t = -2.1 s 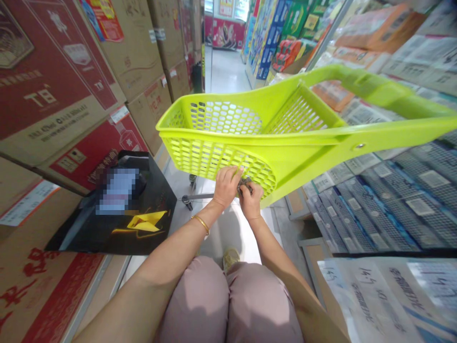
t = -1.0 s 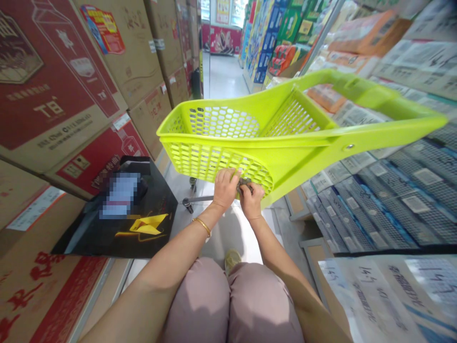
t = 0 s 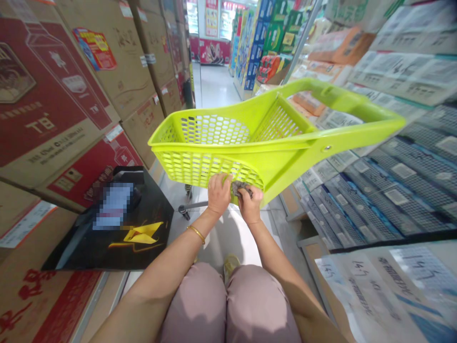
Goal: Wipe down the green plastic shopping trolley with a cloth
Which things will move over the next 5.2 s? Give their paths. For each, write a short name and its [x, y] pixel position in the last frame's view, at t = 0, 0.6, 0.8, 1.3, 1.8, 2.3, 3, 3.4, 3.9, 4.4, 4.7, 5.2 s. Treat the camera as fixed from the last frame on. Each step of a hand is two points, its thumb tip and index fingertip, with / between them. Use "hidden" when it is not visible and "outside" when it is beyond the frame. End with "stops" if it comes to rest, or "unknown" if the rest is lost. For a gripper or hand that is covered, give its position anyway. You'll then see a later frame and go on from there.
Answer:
lime green plastic shopping trolley: [248, 151] [251, 147] [251, 147] [249, 143] [251, 146] [252, 147] [255, 149] [251, 150] [249, 150] [257, 141] [259, 143] [260, 144]
grey cloth: [242, 190] [255, 178] [252, 187] [253, 179] [253, 186] [252, 189] [257, 186] [270, 160] [261, 172] [276, 148] [269, 159] [277, 146]
left hand: [230, 183]/[232, 176] [244, 186]/[247, 181] [243, 182]/[249, 176] [241, 176]/[246, 171] [246, 179]/[252, 173] [247, 179]/[253, 173] [249, 181]/[254, 175] [247, 182]/[253, 178] [247, 184]/[251, 183] [258, 149]/[261, 143] [259, 152]/[265, 145] [263, 154]/[267, 155]
right hand: [240, 194]/[238, 191] [250, 184]/[250, 178] [245, 193]/[244, 187] [248, 182]/[248, 176] [247, 192]/[246, 189] [251, 192]/[251, 187] [253, 192]/[253, 186] [267, 166]/[267, 157] [259, 178]/[259, 173] [272, 159]/[273, 149] [263, 170]/[264, 162] [273, 157]/[273, 148]

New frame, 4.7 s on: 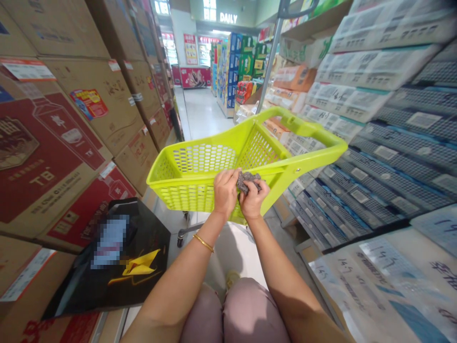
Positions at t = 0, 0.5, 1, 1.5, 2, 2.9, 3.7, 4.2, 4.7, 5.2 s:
lime green plastic shopping trolley: [236, 170] [237, 172] [237, 173] [236, 172] [235, 170] [238, 168] [247, 170] [250, 173] stops
grey cloth: [247, 181] [250, 172] [247, 195] [263, 171] [256, 193] [267, 189] [273, 178] [271, 194] [272, 198] [267, 198]
left hand: [237, 177]/[242, 170] [240, 180]/[245, 179] [238, 182]/[243, 174] [244, 182]/[245, 173] [249, 180]/[246, 172] [262, 176]/[258, 171] [255, 177]/[256, 172] [259, 184]/[268, 168] [255, 195]/[262, 183] [258, 210]/[256, 208]
right hand: [244, 190]/[243, 184] [248, 181]/[247, 174] [246, 201]/[242, 195] [259, 180]/[258, 174] [254, 201]/[252, 193] [263, 197]/[262, 189] [274, 192]/[271, 181] [269, 204]/[267, 197] [270, 207]/[267, 200] [265, 207]/[263, 199]

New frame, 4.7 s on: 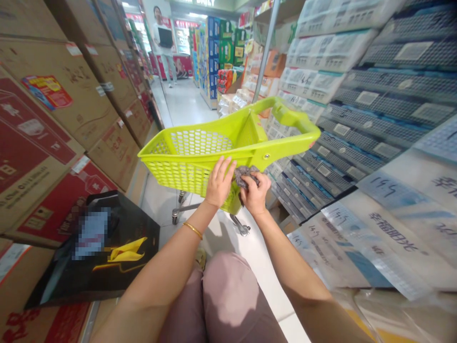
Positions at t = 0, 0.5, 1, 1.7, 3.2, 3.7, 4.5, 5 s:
grey cloth: [245, 176] [243, 178] [248, 170] [239, 185] [238, 186] [239, 180] [233, 194] [232, 190]
left hand: [231, 176]/[236, 164] [236, 190]/[235, 189] [236, 188]/[234, 188] [234, 190]/[232, 190] [232, 189]/[232, 189] [227, 196]/[227, 196] stops
right hand: [244, 185]/[241, 178] [241, 187]/[239, 180] [245, 178]/[244, 172] [236, 192]/[234, 188] [236, 193]/[234, 187] [236, 188]/[235, 183] [231, 200]/[228, 197] [231, 197]/[228, 194]

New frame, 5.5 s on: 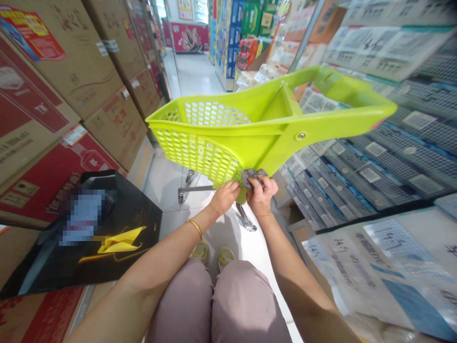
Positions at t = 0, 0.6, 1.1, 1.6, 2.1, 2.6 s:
grey cloth: [252, 177] [254, 181] [277, 144] [255, 173] [284, 129] [272, 151]
left hand: [239, 191]/[239, 191] [243, 185]/[246, 181] [248, 177]/[250, 175] [246, 177]/[248, 174] [256, 159]/[261, 154] [256, 148]/[267, 134]
right hand: [251, 185]/[248, 180] [249, 189]/[248, 183] [268, 158]/[270, 148] [252, 180]/[248, 175] [273, 145]/[275, 134] [266, 160]/[265, 152]

